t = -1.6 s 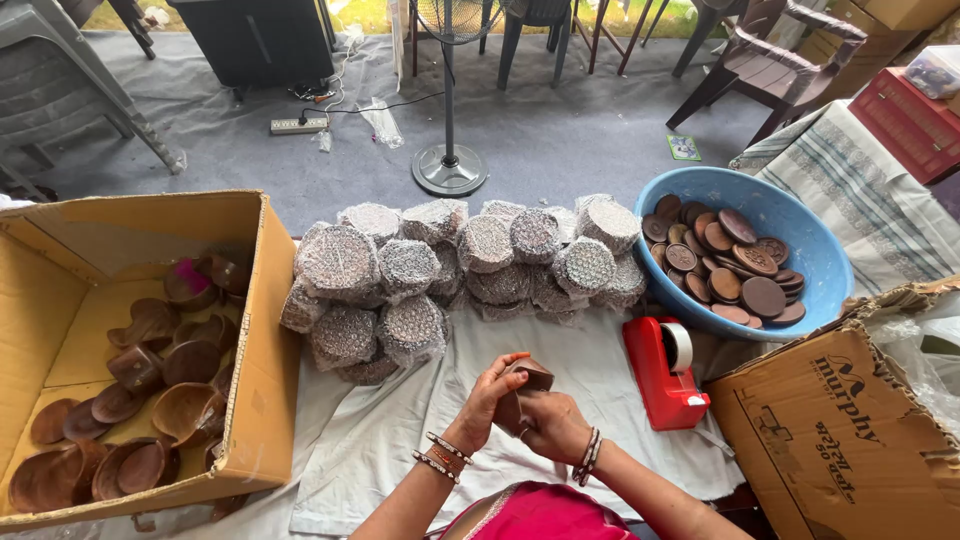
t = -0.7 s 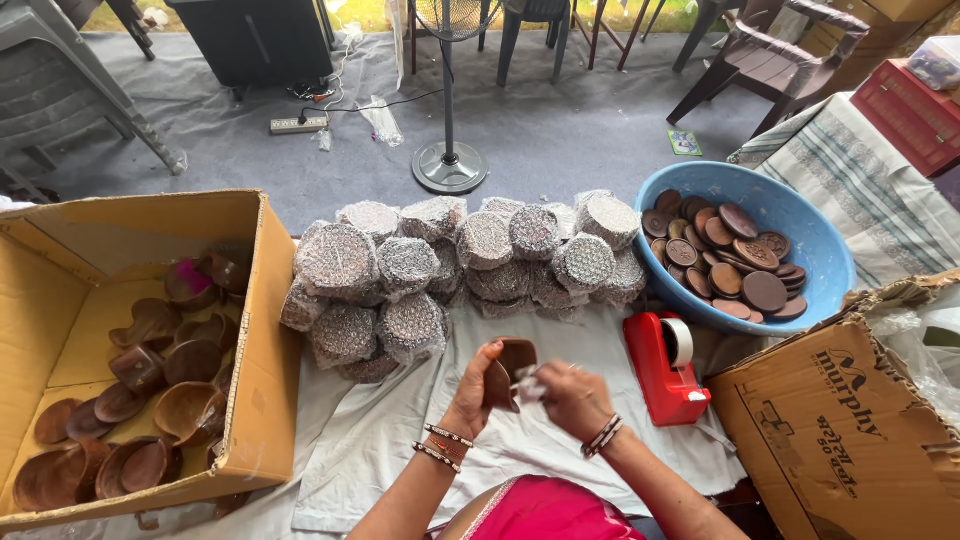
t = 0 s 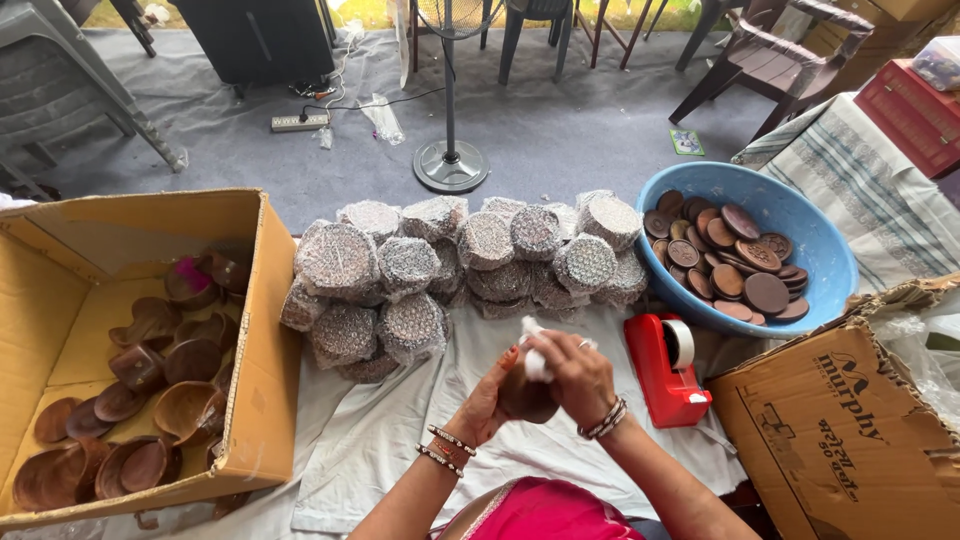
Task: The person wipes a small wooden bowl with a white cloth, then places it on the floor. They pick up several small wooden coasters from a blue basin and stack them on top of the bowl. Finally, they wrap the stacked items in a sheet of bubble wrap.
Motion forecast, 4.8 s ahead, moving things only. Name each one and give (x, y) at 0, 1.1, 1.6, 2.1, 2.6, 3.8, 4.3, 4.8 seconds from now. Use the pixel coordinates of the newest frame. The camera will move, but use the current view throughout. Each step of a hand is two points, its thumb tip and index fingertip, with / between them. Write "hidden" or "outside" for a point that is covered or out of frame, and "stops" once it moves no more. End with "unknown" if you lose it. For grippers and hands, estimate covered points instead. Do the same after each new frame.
small wooden bowl: (528, 390) (523, 370) (513, 376) (509, 378) (507, 377) (512, 359) (504, 365) (523, 364)
white cloth: (537, 351) (551, 343) (528, 354) (530, 352) (529, 352) (519, 352) (542, 370) (549, 375)
left hand: (507, 351)/(538, 356) (513, 353)/(524, 330) (513, 358)/(524, 345) (511, 361)/(519, 345) (512, 362)/(522, 348) (510, 351)/(504, 318) (502, 360)/(499, 321) (537, 380)/(525, 325)
right hand: (540, 362)/(530, 341) (554, 369)/(550, 328) (559, 434)/(547, 343) unknown

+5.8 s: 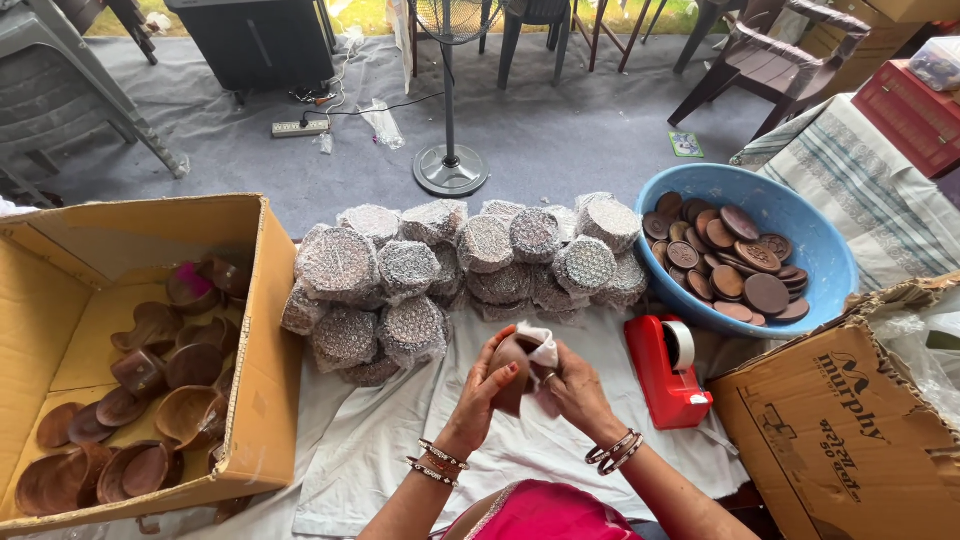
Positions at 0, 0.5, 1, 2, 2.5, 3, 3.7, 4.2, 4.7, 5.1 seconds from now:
small wooden bowl: (513, 372) (513, 372) (512, 372) (522, 389) (510, 398) (518, 395) stops
white cloth: (542, 357) (534, 402) (502, 371) (525, 408) (549, 401) (584, 417) (583, 412) (581, 408) (584, 408) (596, 411)
left hand: (513, 368)/(511, 328) (505, 367)/(503, 326) (481, 347)/(506, 326) (510, 365)/(524, 342) (497, 365)/(510, 365) (483, 379)/(487, 366) (505, 438)/(484, 385) (505, 438)/(483, 386) (503, 432)/(485, 389) (456, 425)/(435, 393)
right hand: (534, 369)/(531, 350) (535, 391)/(528, 384) (526, 403)/(506, 370) (518, 414)/(504, 410) (564, 419)/(551, 409) (591, 427)/(585, 407) (585, 417)/(582, 400) (581, 410)/(583, 400) (591, 414)/(588, 402) (605, 421)/(600, 405)

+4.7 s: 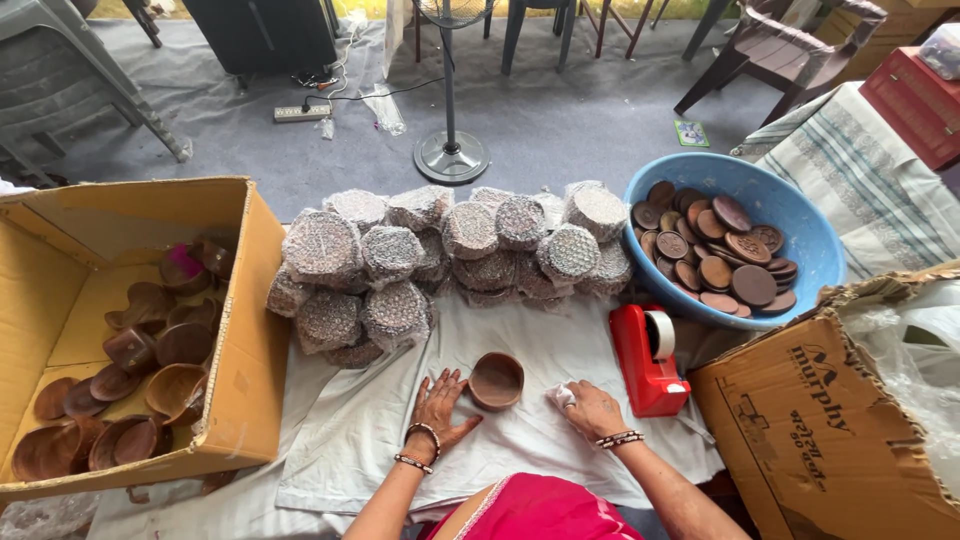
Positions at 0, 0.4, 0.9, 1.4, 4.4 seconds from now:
white cloth: (561, 397) (572, 400) (593, 390) stops
left hand: (480, 419)/(463, 377) (435, 411)/(415, 379) (431, 416)/(414, 387) (428, 415)/(413, 388) unknown
right hand: (567, 403)/(566, 392) (580, 410)/(576, 394) (621, 406)/(616, 370) (628, 442)/(622, 403) (657, 257)/(670, 257)

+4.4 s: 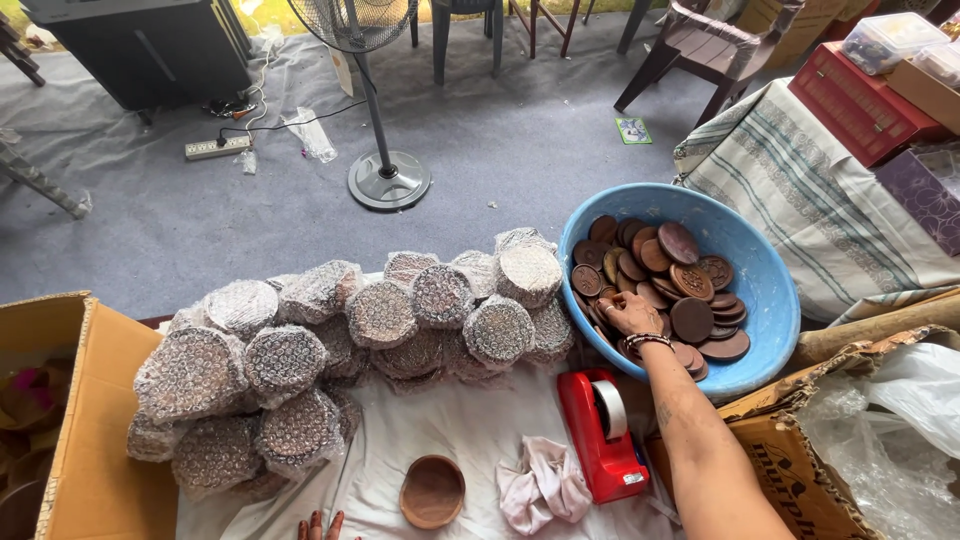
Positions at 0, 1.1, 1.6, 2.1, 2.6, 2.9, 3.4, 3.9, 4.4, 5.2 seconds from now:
pair of wooden coasters: hidden hidden hidden (610, 265) (608, 287) (604, 288) (582, 286) (443, 440) (435, 459) (428, 475)
right hand: (600, 303)/(616, 298) (623, 266)/(633, 257) (583, 280)/(599, 257) (603, 272)/(623, 267) (605, 292)/(631, 291) (602, 292)/(620, 287) (583, 293)/(596, 285) (455, 437)/(452, 434) (452, 447)/(447, 452) (500, 416)/(499, 412)

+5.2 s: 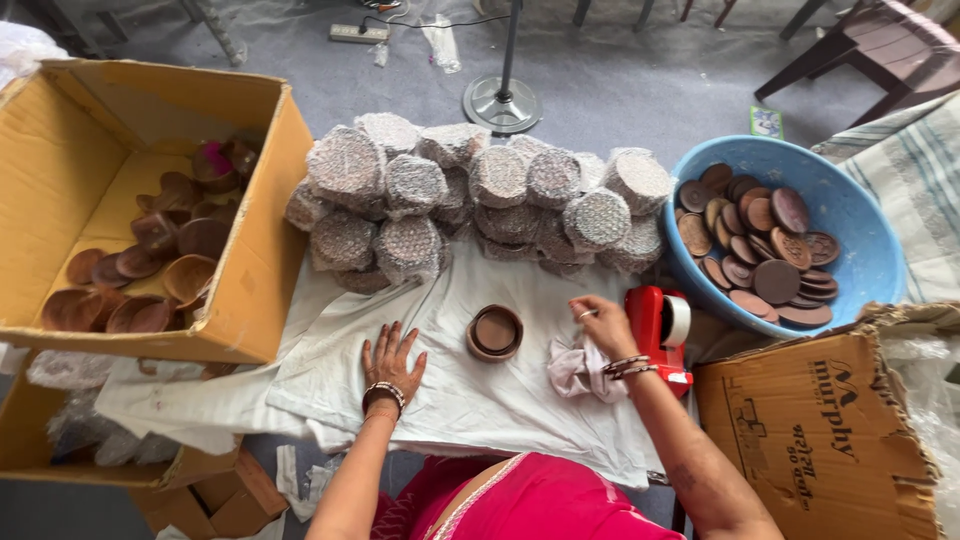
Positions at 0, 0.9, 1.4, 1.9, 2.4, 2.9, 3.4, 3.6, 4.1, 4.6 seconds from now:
round wooden coaster: hidden hidden hidden hidden hidden (622, 268) (530, 316) (507, 316) (486, 332) (486, 332)
left hand: (423, 355)/(415, 328) (423, 359)/(414, 330) (423, 360)/(414, 333) (421, 361)/(413, 335) (423, 359)/(414, 332) (421, 360)/(412, 334) (419, 360)/(410, 333) (418, 358)/(409, 333) (418, 359)/(410, 332) (499, 370)/(512, 310)
right hand: (575, 305)/(572, 304) (693, 272)/(710, 261) (713, 260)/(728, 254) (720, 260)/(732, 257) (722, 265)/(741, 267) (646, 253)/(645, 242) (537, 318)/(528, 301) (514, 316)/(507, 303) (549, 359)/(548, 346) (560, 379)/(556, 354)

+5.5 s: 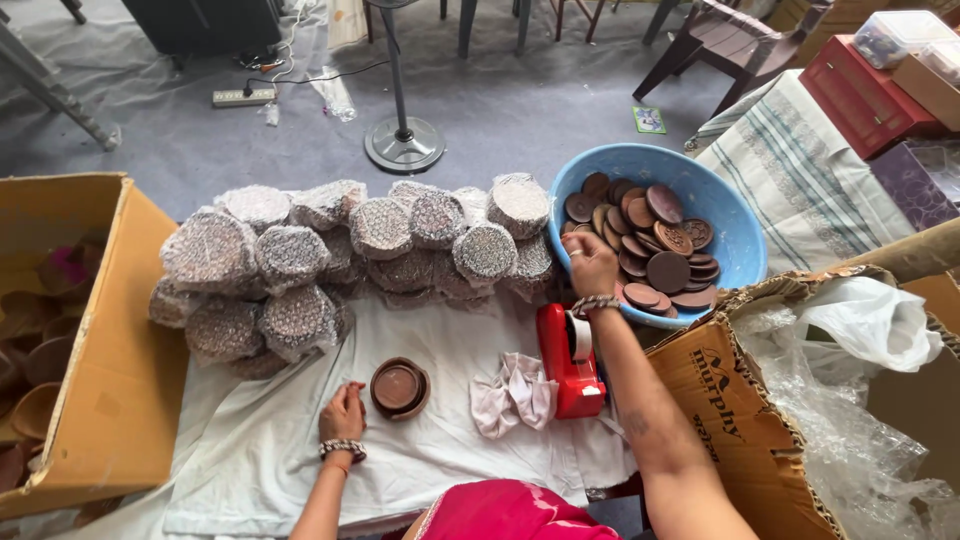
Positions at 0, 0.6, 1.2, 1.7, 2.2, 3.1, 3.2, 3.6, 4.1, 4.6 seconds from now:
dark round wooden coaster: hidden hidden hidden (619, 229) (450, 341) (400, 369) (400, 369) (409, 374) (405, 396) (412, 393)
round wooden coaster: hidden hidden hidden (603, 231) (439, 349) (473, 402) stops
left hand: (354, 380)/(366, 387) (368, 386)/(368, 387) (367, 389)/(367, 389) (367, 391)/(366, 393) (367, 387)/(366, 389) (361, 385)/(361, 382) (362, 381)/(360, 377) (398, 368)/(391, 362) (394, 377)/(399, 373) (322, 359)/(334, 363)
right hand: (570, 237)/(566, 236) (604, 276)/(599, 266) (614, 271)/(611, 264) (617, 225)/(624, 221) (457, 334)/(451, 329) (483, 388)/(485, 376) (481, 391)/(483, 376) (461, 400)/(462, 388) (423, 397)/(425, 388) (430, 399)/(429, 388)

